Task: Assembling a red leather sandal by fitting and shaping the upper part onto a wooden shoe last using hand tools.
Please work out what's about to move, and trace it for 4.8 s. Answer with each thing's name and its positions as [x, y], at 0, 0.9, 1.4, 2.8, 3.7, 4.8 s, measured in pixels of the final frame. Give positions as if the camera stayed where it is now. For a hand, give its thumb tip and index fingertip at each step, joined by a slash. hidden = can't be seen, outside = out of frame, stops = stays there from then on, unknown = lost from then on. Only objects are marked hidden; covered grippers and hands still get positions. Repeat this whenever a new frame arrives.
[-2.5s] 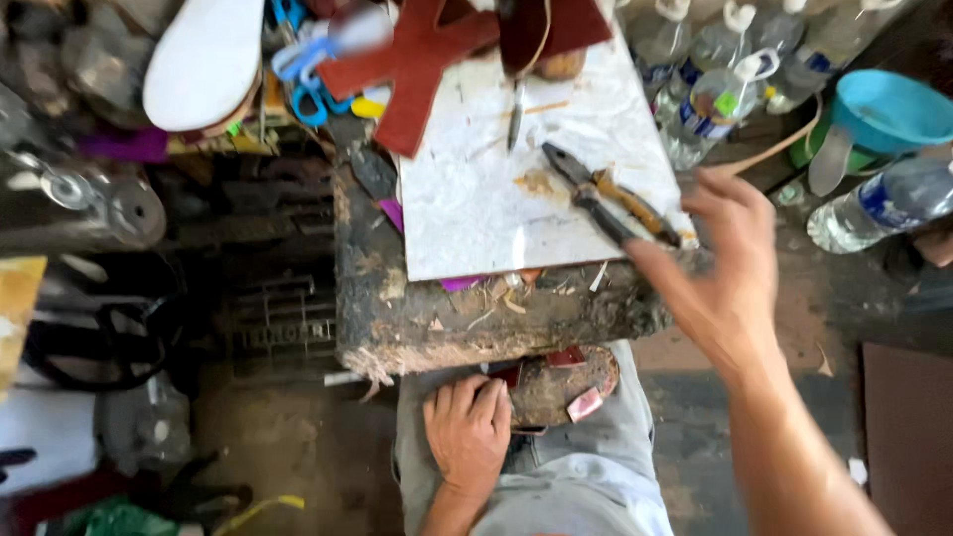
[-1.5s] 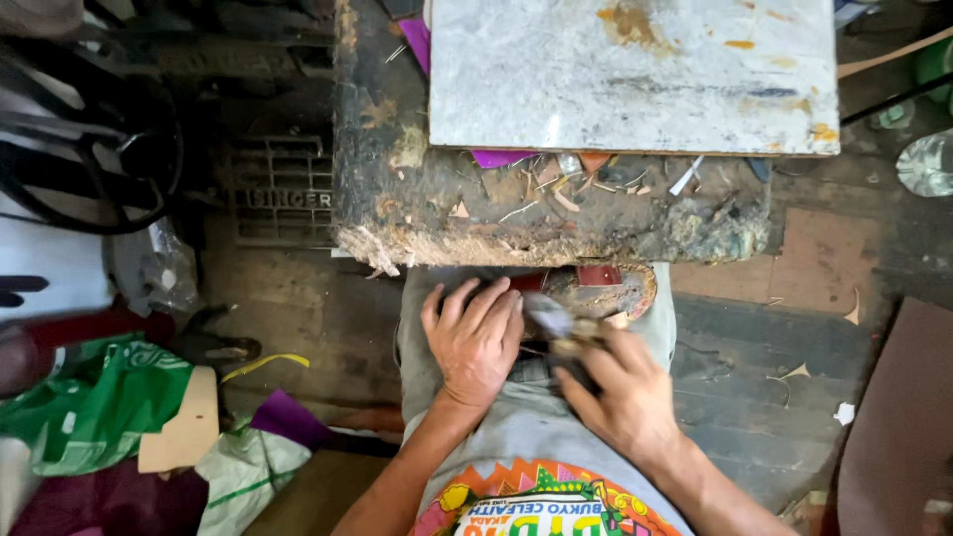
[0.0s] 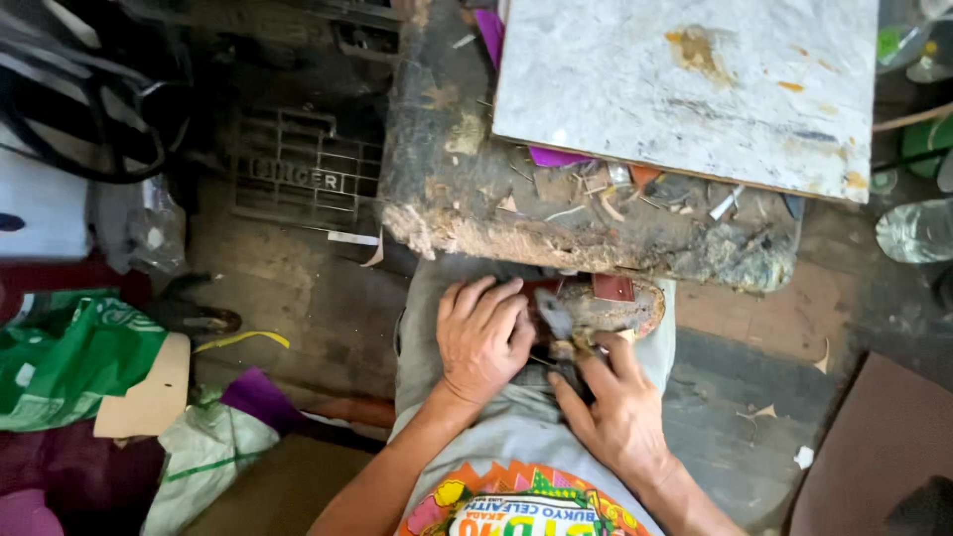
pliers with yellow and grey handles: [572, 339] [583, 343] [597, 341] [666, 211] stops
wooden shoe last with red leather upper: [578, 308] [578, 308] [566, 300] [571, 301] [548, 301] [546, 301]
left hand: [522, 311]/[524, 301] [513, 305]/[517, 313] [513, 296]/[509, 309] [520, 306]/[514, 311] [494, 335]/[507, 259] [523, 353]/[511, 293]
right hand: [556, 377]/[572, 358] [555, 382]/[571, 362] [567, 380]/[603, 378] [535, 372]/[562, 354] [534, 342]/[542, 340] [530, 333]/[548, 334]

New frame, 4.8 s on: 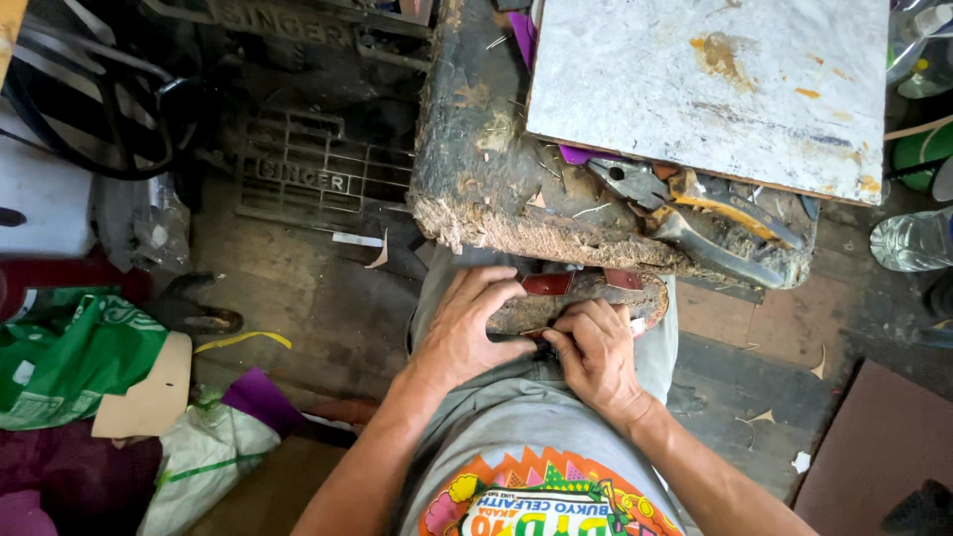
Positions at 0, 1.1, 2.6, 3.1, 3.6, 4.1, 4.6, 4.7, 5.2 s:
left hand: [535, 351]/[524, 293] [537, 334]/[545, 331] [551, 335]/[547, 327] [546, 337]/[546, 325] [548, 338]/[548, 324] [551, 333]/[547, 322] [558, 330]/[552, 315] stops
right hand: [542, 332]/[559, 333] [551, 324]/[570, 322] [588, 190]/[603, 191] [582, 189]/[583, 186] [591, 197]/[591, 191] [594, 193]/[609, 214] [582, 330]/[577, 338] [572, 328]/[569, 334] [567, 318]/[569, 325]

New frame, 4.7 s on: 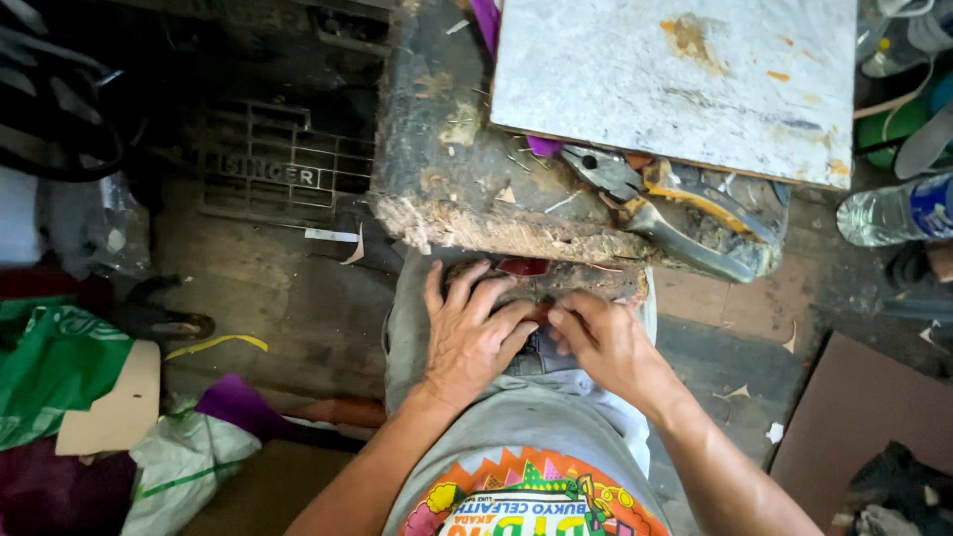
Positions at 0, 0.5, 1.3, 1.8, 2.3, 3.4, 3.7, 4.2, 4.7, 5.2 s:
pliers with yellow and grey handles: [652, 198] [652, 198] [652, 198] [654, 291] [571, 343] [598, 355] [602, 350] [583, 350] [579, 349] [606, 370]
left hand: [539, 323]/[530, 308] [538, 322]/[526, 306] [530, 309]/[529, 313] [532, 306]/[530, 308] [531, 307]/[528, 304] [536, 311]/[530, 307] [532, 311]/[529, 306] [532, 307]/[526, 307] [517, 318]/[511, 301] [515, 319]/[511, 305]
right hand: [552, 321]/[549, 327] [546, 311]/[549, 317] [551, 326]/[563, 323] [664, 334]/[698, 316] [569, 378]/[585, 361] [583, 391]/[608, 375] [585, 386]/[608, 368] [574, 386]/[594, 376] [570, 386]/[587, 371] [583, 396]/[608, 379]

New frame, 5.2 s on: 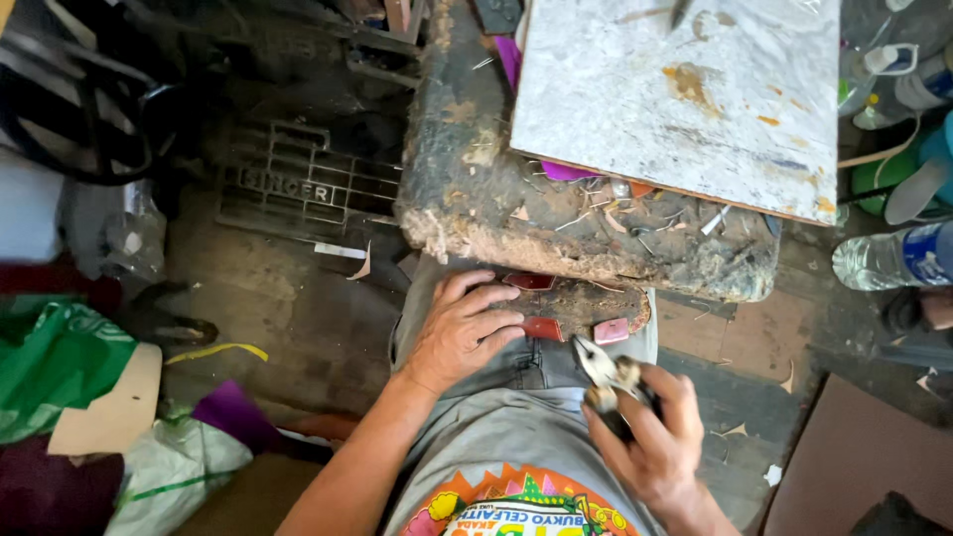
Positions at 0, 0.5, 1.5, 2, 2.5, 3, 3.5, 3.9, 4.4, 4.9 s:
pliers with yellow and grey handles: [610, 384] [582, 347] [604, 386] [594, 352] [745, 90] [792, 69] stops
wooden shoe last with red leather upper: [554, 305] [550, 304] [557, 306] [560, 307] [578, 311] [885, 381] [745, 83] [680, 37] outside outside
left hand: [524, 332]/[520, 319] [522, 332]/[517, 319] [522, 331]/[520, 313] [526, 335]/[519, 322] [531, 343]/[566, 279] [749, 445]/[745, 312] [810, 101]/[722, 23] [705, 67]/[597, 37] [715, 98]/[609, 175] [801, 271]/[640, 292]
right hand: [587, 409]/[612, 394] [576, 378]/[593, 370] [583, 406]/[611, 405] [586, 397]/[604, 385] [703, 152]/[715, 113] outside [789, 123]/[824, 38] [701, 44]/outside [751, 166]/[735, 100] [684, 290]/[668, 239]

